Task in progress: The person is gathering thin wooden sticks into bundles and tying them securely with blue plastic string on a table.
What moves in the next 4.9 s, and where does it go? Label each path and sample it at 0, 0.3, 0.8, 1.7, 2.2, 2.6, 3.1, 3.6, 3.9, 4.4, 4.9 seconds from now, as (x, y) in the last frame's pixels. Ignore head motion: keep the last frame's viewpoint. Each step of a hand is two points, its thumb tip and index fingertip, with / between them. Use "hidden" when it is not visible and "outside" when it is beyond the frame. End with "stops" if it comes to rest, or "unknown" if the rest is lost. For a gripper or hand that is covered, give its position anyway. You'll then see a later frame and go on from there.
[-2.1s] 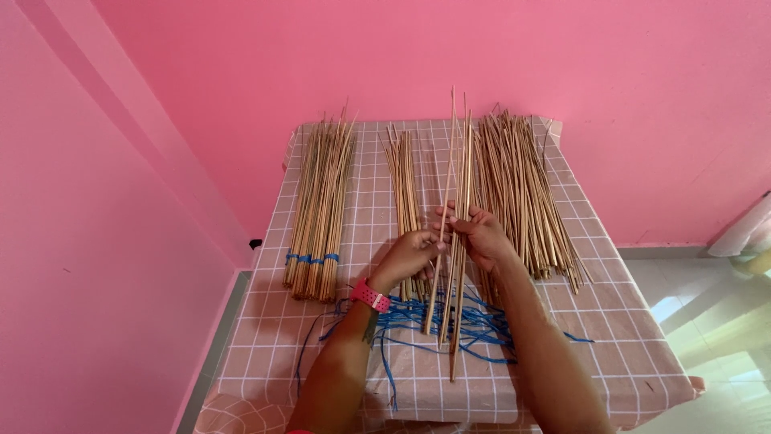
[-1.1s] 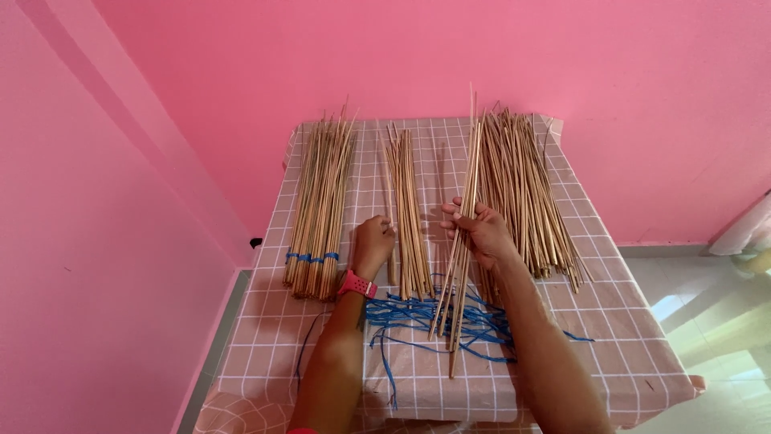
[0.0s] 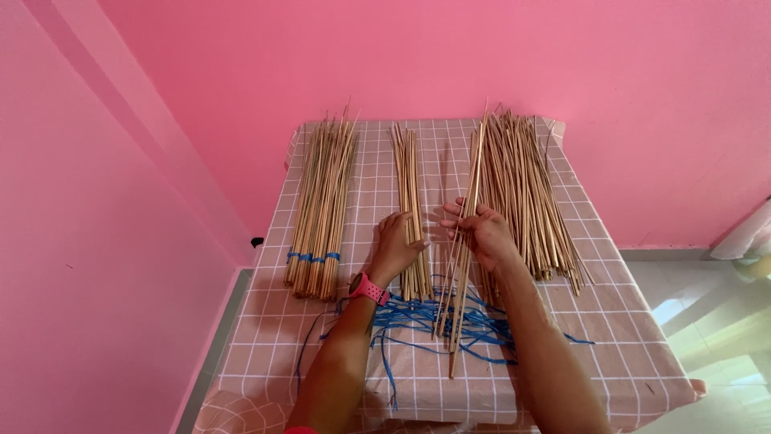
thin wooden stick: hidden (453, 227) (445, 217) (402, 220) hidden hidden hidden hidden hidden hidden hidden
thin wooden stick: hidden hidden hidden hidden hidden hidden (450, 212) (431, 198) (397, 207) hidden hidden
left hand: (429, 243)/(413, 215) (451, 251)/(444, 257) (445, 246)/(447, 244) (410, 233)/(403, 225) (409, 225)/(401, 218) (438, 238)/(432, 250) (448, 251)/(446, 254) (430, 235)/(432, 228) (403, 225)/(402, 219) (405, 236)/(399, 237) (450, 256)/(447, 258)

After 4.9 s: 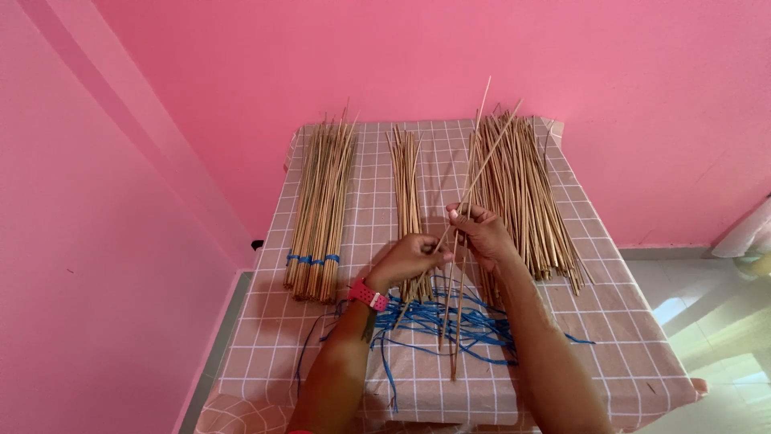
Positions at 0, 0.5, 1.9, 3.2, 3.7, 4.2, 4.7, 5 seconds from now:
thin wooden stick: (464, 207) (471, 204) (460, 215) (401, 194) (397, 217) hidden hidden hidden
thin wooden stick: (464, 251) (471, 247) (470, 248) (476, 242) (469, 234) (471, 231) stops
left hand: (450, 256)/(447, 258) (434, 254)/(441, 255) (404, 237)/(402, 231) (402, 219)/(406, 216) (397, 234)/(396, 227) (401, 242)/(400, 236) (439, 244)/(437, 250) (464, 263)/(471, 264)
right hand: (453, 215)/(449, 211) (461, 207)/(454, 202) (462, 213)/(456, 201) (475, 226)/(480, 194) (476, 208)/(480, 195) (473, 211)/(474, 193) (473, 203)/(470, 197) (472, 204)/(474, 197)

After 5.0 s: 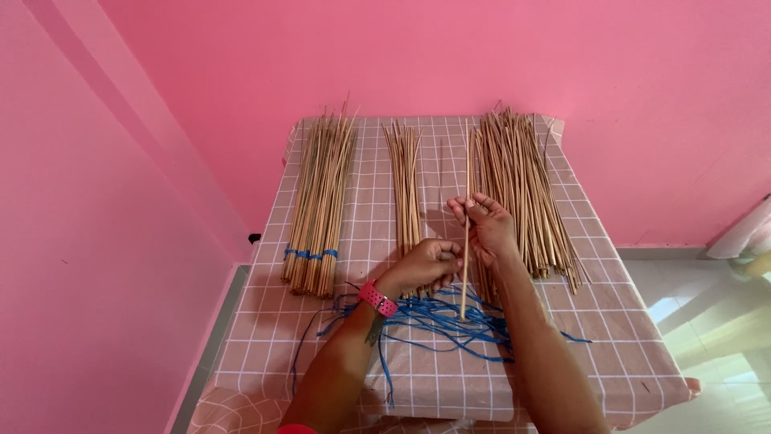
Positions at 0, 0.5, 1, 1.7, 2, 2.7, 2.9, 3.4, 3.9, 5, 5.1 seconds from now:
thin wooden stick: (467, 222) (443, 219) (399, 214) hidden hidden hidden hidden hidden hidden hidden hidden
thin wooden stick: hidden hidden hidden hidden hidden (472, 200) (472, 201) (453, 192) (432, 211) hidden hidden
left hand: (461, 259)/(468, 260) (440, 232)/(450, 231) (404, 223)/(396, 220) (406, 217)/(400, 206) (394, 207)/(391, 200) (387, 202)/(387, 197) (388, 202)/(388, 198) (391, 205)/(393, 201) (382, 199)/(392, 201) (375, 206)/(378, 201) (384, 220)/(391, 217)
right hand: (470, 200)/(473, 194) (467, 201)/(465, 193) (481, 218)/(477, 212) (475, 237)/(478, 237) (476, 231)/(480, 236) (475, 232)/(473, 236) (474, 232)/(473, 235) (455, 213)/(446, 214) (431, 219)/(428, 218) (396, 201)/(404, 198) (395, 200)/(405, 197)

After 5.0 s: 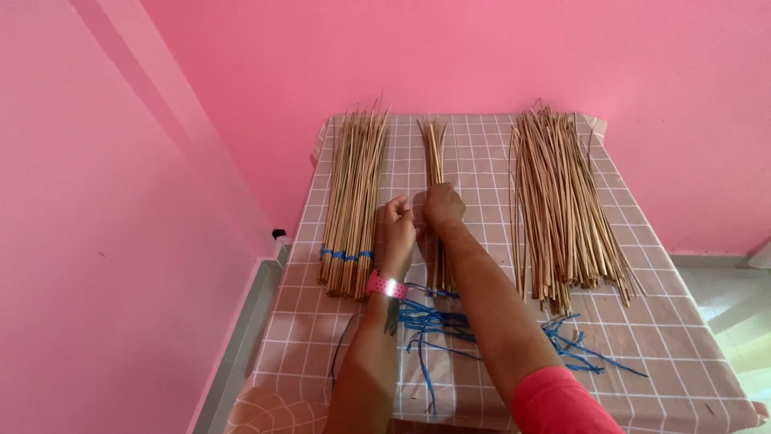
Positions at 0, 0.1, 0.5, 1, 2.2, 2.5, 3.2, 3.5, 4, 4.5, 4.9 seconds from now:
bundle of thin wooden sticks: (437, 205) (438, 203) (449, 191) (480, 103) (498, 118) (493, 122) (508, 108) (521, 103) (505, 113) (497, 111) (519, 123)
left hand: (408, 206)/(410, 201) (417, 221)/(423, 217) (448, 282)/(440, 295) (449, 245)/(442, 212) (476, 229)/(480, 217) (472, 225)/(478, 217) (482, 195)/(486, 197) (492, 200)/(495, 184) (478, 187)/(485, 176) (475, 170)/(475, 155) (466, 157)/(465, 152)
right hand: (427, 201)/(435, 198) (426, 199)/(436, 197) (435, 187)/(439, 195) (461, 107)/(461, 100) (460, 180)/(457, 166) (465, 173)/(461, 164) (478, 154)/(480, 140) (475, 165)/(488, 137) (475, 167)/(488, 159) (479, 158)/(485, 153) (497, 139)/(495, 141)

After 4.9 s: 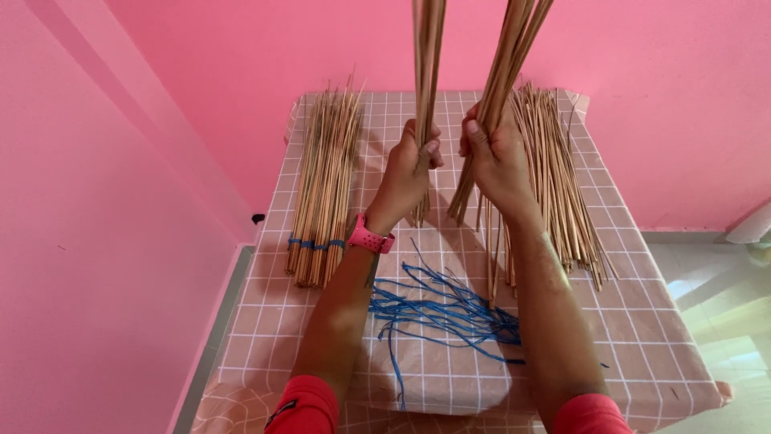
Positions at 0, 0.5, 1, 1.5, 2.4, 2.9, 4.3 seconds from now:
bundle of thin wooden sticks: (492, 102) (482, 97) (487, 94) (491, 94) (478, 81) (483, 85) (508, 87)
left hand: (438, 139)/(437, 133) (447, 149)/(447, 139) (444, 143)/(443, 144) (447, 149)/(446, 152) (459, 164)/(461, 143) (467, 185)/(458, 142) (491, 181)/(483, 186)
right hand: (468, 120)/(467, 122) (450, 129)/(460, 121) (459, 123)/(460, 125) (460, 122)/(460, 131) (461, 125)/(448, 119) (454, 131)/(446, 132) (452, 111)/(460, 135)

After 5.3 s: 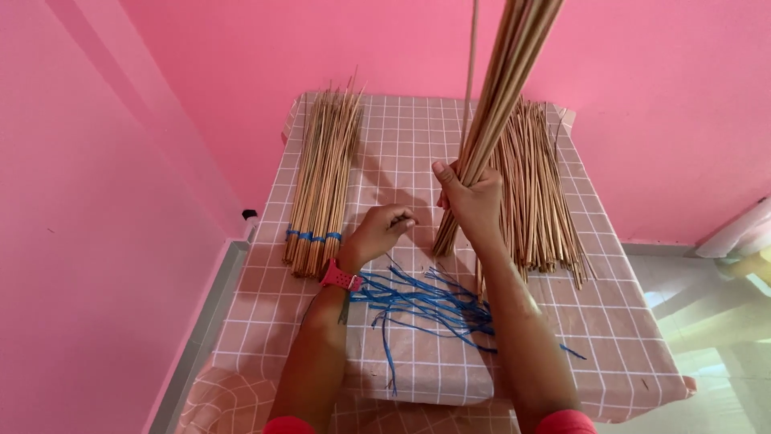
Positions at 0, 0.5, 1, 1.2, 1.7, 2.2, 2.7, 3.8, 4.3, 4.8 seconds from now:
bundle of thin wooden sticks: (494, 108) (491, 110) (479, 109) (447, 113) (475, 114) (463, 110) (427, 110) (578, 168) (507, 266) (524, 354)
left hand: (415, 223)/(415, 222) (408, 208)/(412, 206) (406, 206)/(411, 204) (417, 215)/(421, 209) (449, 233)/(447, 235) (434, 233)/(432, 221) (369, 175)/(388, 171) (436, 224)/(435, 215) (432, 234)/(427, 233) (413, 246)/(421, 224)
right hand: (436, 164)/(440, 180) (432, 171)/(436, 188) (427, 172)/(432, 190) (417, 182)/(422, 196) (417, 179)/(424, 188) (415, 183)/(421, 201) (399, 189)/(404, 203) (448, 195)/(443, 198) (449, 246)/(443, 243) (447, 262)/(440, 287)

